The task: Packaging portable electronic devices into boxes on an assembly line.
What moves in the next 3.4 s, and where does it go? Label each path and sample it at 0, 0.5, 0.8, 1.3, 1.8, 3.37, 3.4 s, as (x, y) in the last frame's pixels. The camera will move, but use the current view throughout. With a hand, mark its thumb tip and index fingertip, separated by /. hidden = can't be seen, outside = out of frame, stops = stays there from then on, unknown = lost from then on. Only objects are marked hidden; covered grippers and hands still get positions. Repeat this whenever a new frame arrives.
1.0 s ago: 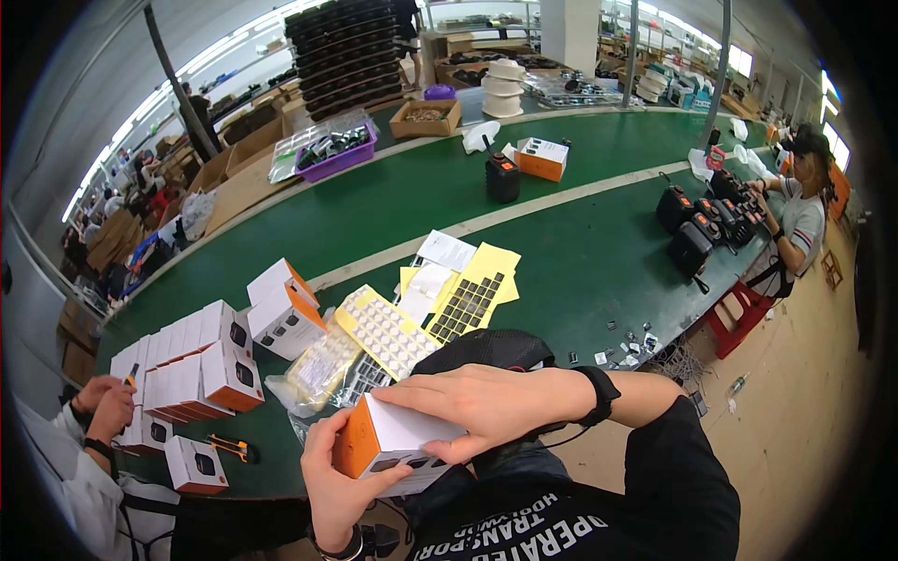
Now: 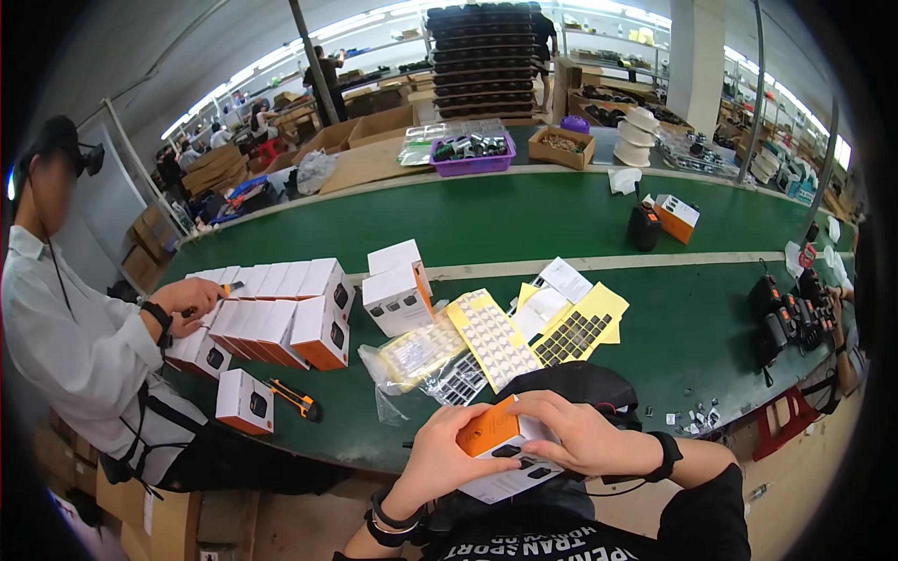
left hand: (515, 462)/(488, 410) (512, 466)/(485, 410) (514, 473)/(495, 416) (516, 468)/(496, 414) (515, 449)/(491, 401) (506, 440)/(481, 396) (506, 439)/(481, 396)
right hand: (527, 450)/(513, 405) (538, 444)/(510, 401) (537, 453)/(510, 416) (531, 459)/(511, 415) (528, 440)/(520, 402) (528, 421)/(520, 380) (529, 418)/(521, 379)

